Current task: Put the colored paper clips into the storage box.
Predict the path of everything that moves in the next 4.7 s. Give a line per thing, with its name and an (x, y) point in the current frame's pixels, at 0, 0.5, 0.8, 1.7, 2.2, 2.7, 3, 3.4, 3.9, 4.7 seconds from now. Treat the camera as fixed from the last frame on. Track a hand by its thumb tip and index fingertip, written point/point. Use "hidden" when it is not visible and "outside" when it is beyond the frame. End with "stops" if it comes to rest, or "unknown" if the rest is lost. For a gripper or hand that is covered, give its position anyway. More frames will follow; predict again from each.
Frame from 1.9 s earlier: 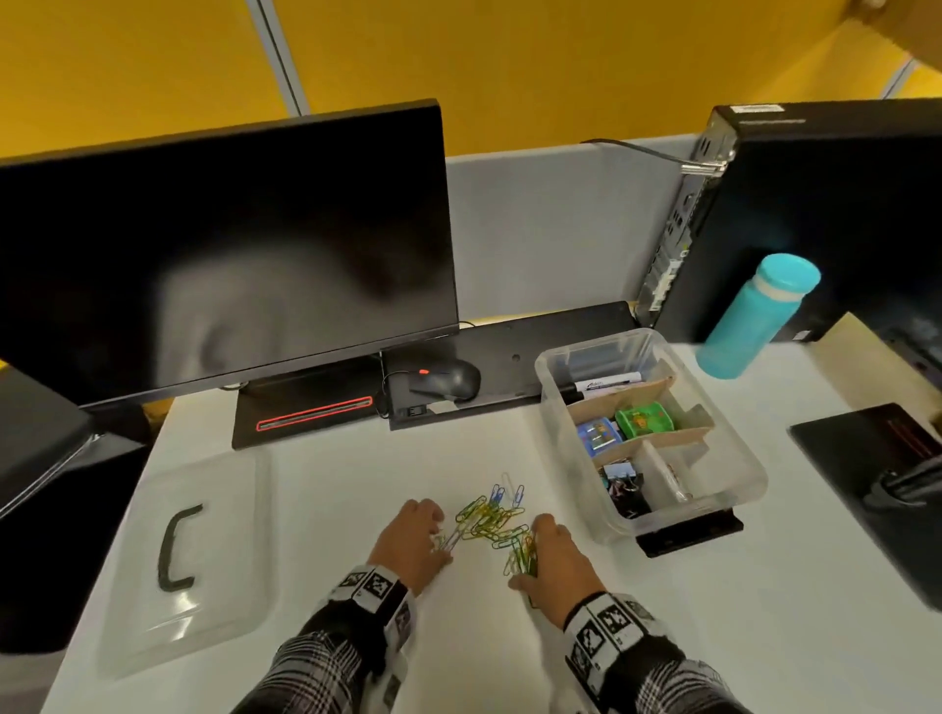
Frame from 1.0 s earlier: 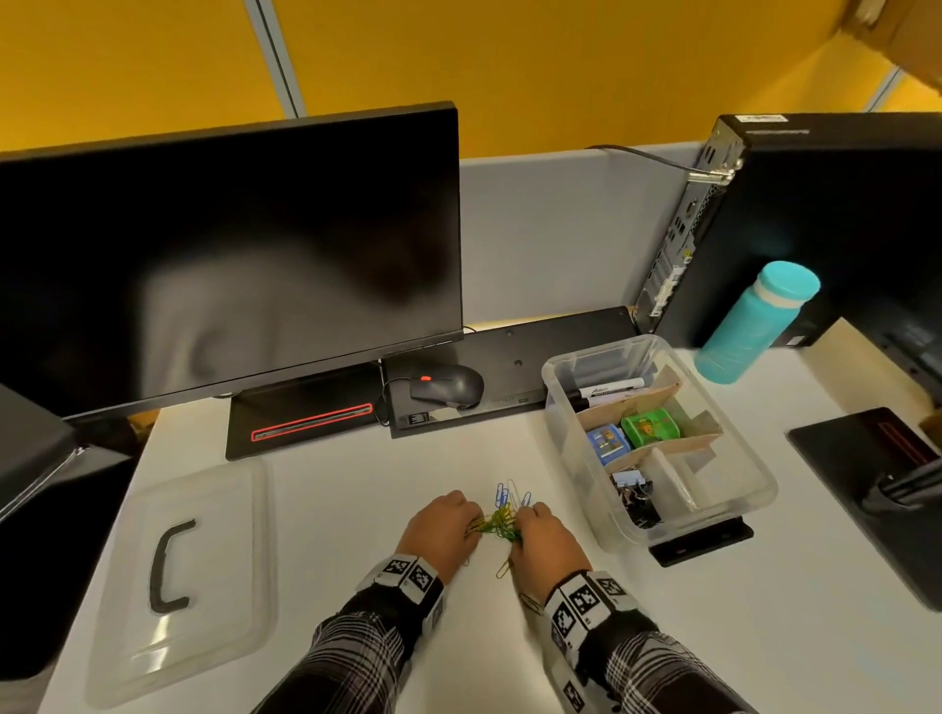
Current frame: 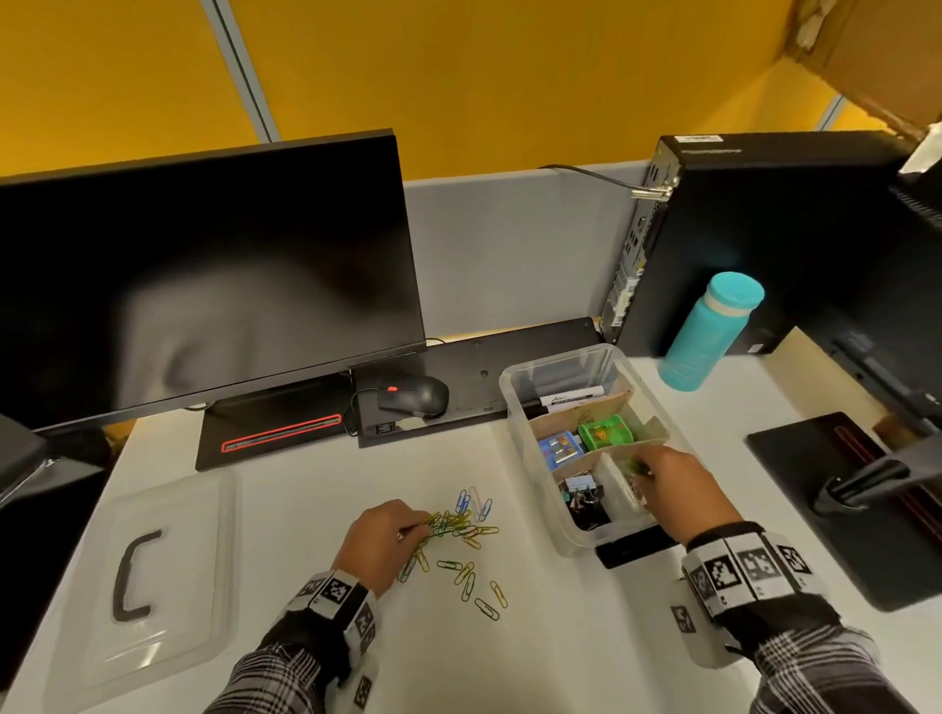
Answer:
colored paper clips: (453, 530) (528, 460) (687, 460) (463, 539) (433, 549) (434, 546) (435, 544) (448, 551) (450, 556) (431, 555)
left hand: (429, 522)/(438, 516) (520, 461)/(527, 448) (667, 447)/(653, 456) (430, 516)/(425, 488) (419, 575)/(423, 531) (442, 566)/(415, 528) (427, 547)/(421, 531) (415, 544)/(422, 534) (412, 545)/(422, 540) (365, 543)/(362, 557)
right hand: (644, 473)/(628, 458) (686, 465)/(681, 436) (696, 469)/(688, 444) (497, 551)/(475, 509) (460, 547)/(452, 501) (455, 537)/(452, 519) (463, 540)/(461, 531) (469, 549)/(467, 544) (483, 534)/(468, 548) (460, 544)/(470, 546)

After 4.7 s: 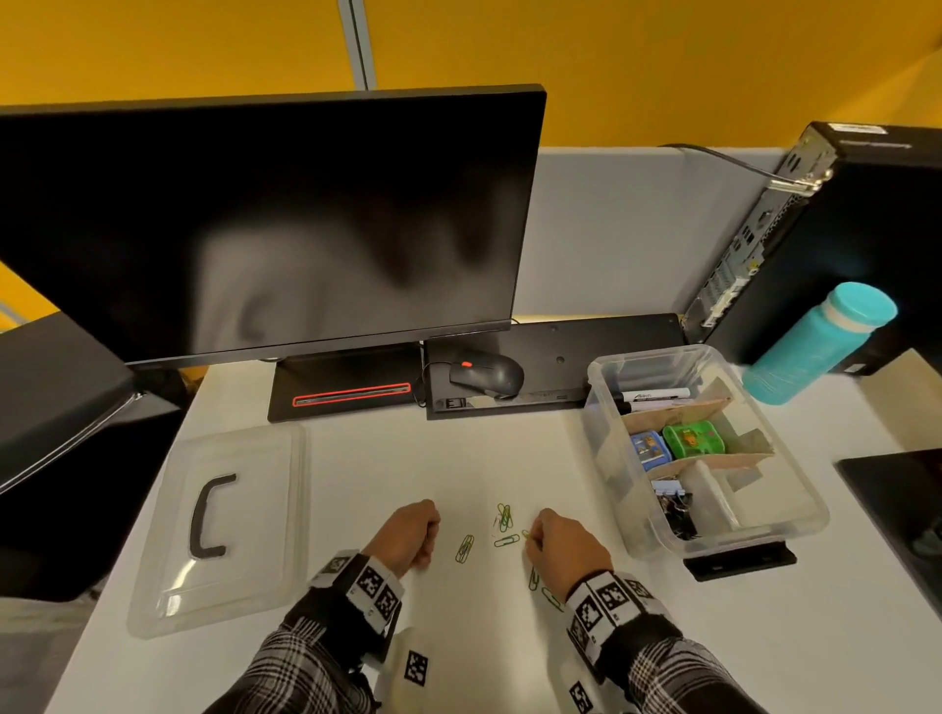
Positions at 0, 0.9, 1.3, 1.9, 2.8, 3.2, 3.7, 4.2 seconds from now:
colored paper clips: (506, 539) (538, 559) (539, 560) (535, 561) (549, 563) (538, 549) (530, 535) (534, 523)
left hand: (433, 516)/(434, 530) (468, 544)/(460, 541) (465, 532)/(460, 541) (433, 511)/(450, 521) (437, 487)/(436, 507) (506, 512)/(495, 500) (511, 524)/(507, 503) (526, 515)/(519, 498)
right hand: (529, 531)/(537, 534) (555, 571)/(572, 556) (571, 564)/(575, 563) (569, 550)/(563, 566) (577, 549)/(580, 569) (556, 526)/(583, 554) (535, 562)/(555, 540) (551, 558)/(552, 553)

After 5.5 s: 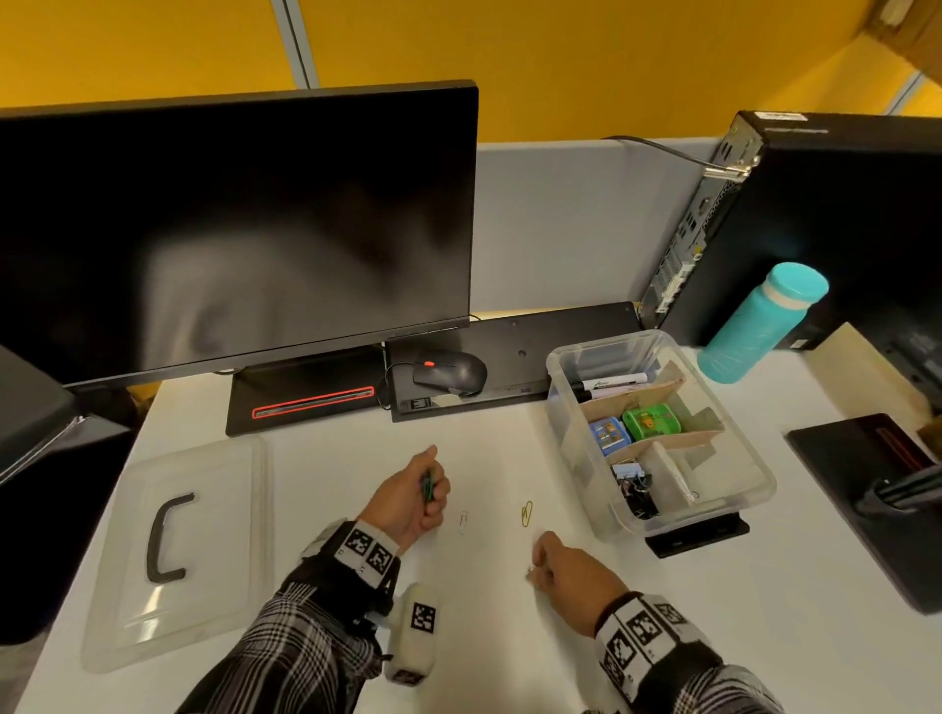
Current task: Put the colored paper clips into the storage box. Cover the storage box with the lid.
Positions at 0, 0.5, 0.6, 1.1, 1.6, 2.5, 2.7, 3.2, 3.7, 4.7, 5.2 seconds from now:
colored paper clips: (428, 487) (564, 583) (586, 575) (559, 581) (547, 576) (682, 470) (684, 481) (684, 481) (684, 481) hidden hidden
clear plastic storage box: (656, 436) (656, 436) (656, 436) (656, 436) (656, 436) (656, 436) (654, 434) (635, 422) (635, 426) (643, 434) (643, 434)
clear lid with black handle: (180, 546) (180, 546) (180, 546) (180, 546) (180, 546) (180, 546) (180, 546) (180, 546) (180, 546) (191, 541) (292, 506)
left hand: (435, 450)/(435, 480) (456, 476)/(444, 504) (465, 504)/(446, 513) (466, 523)/(462, 524) (470, 445)/(467, 474) (523, 503)/(513, 511) (515, 469)/(508, 477) (723, 444)/(707, 438) (729, 437)/(730, 438) (186, 543)/(129, 533) (237, 497)/(210, 495)
right hand: (535, 565)/(539, 565) (538, 556)/(549, 569) (560, 543)/(578, 557) (570, 554)/(567, 563) (564, 580)/(556, 566) (697, 464)/(699, 468) (710, 466)/(699, 464) (744, 453)/(728, 423) (748, 452)/(729, 420) (284, 565)/(279, 515) (368, 522)/(351, 474)

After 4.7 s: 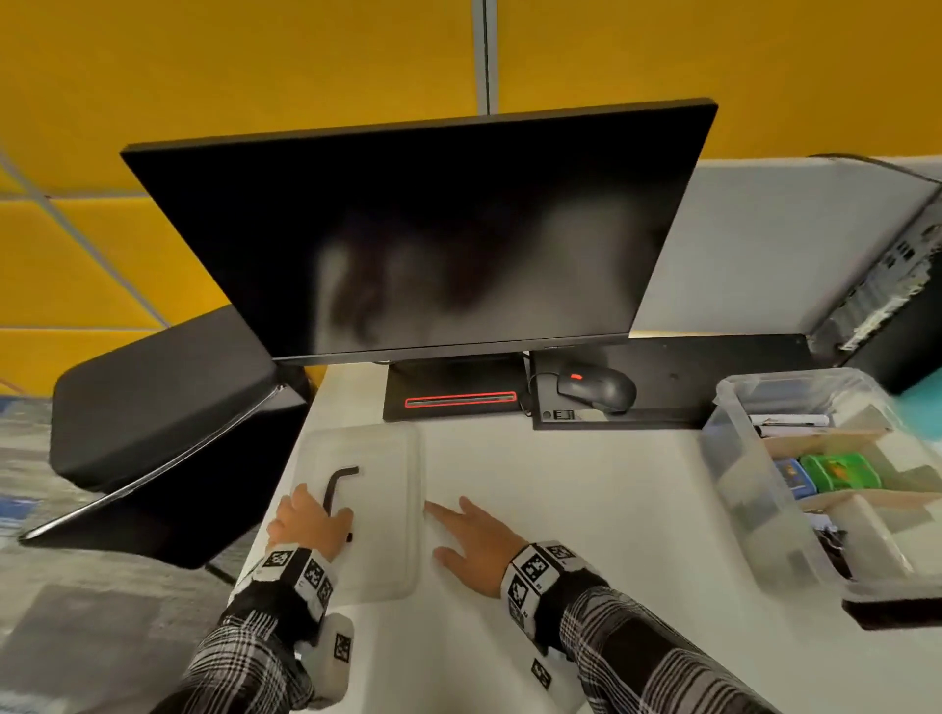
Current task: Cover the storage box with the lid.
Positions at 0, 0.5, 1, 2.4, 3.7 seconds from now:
clear plastic storage box: (835, 484) (835, 484) (835, 484) (782, 465) (785, 464)
clear lid with black handle: (355, 509) (457, 495) (860, 444) (780, 436) (783, 433)
left hand: (349, 511)/(303, 492) (400, 478)/(374, 471) (756, 396)/(728, 365) (677, 421)/(639, 406) (736, 439)/(664, 401)
right hand: (437, 549)/(431, 501) (527, 524)/(517, 474) outside (872, 449)/(899, 421) (829, 440)/(876, 382)

